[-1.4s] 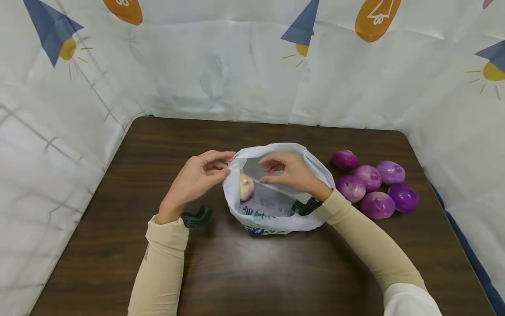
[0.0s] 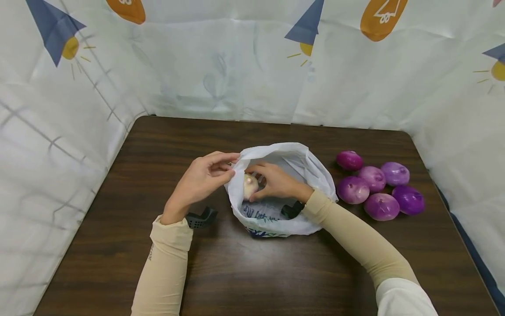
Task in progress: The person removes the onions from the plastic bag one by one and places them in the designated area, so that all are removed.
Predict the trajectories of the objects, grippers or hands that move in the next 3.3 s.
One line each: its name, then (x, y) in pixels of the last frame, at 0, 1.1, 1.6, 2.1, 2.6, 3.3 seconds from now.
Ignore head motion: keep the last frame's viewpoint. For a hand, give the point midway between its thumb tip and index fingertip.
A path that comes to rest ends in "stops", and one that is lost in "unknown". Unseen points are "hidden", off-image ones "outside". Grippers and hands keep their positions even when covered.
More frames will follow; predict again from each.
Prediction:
pale peeled onion: (249, 185) (276, 185) (295, 186) (315, 189) (342, 197) (347, 216)
right hand: (238, 188) (269, 186) (289, 186) (309, 189) (335, 198) (341, 216)

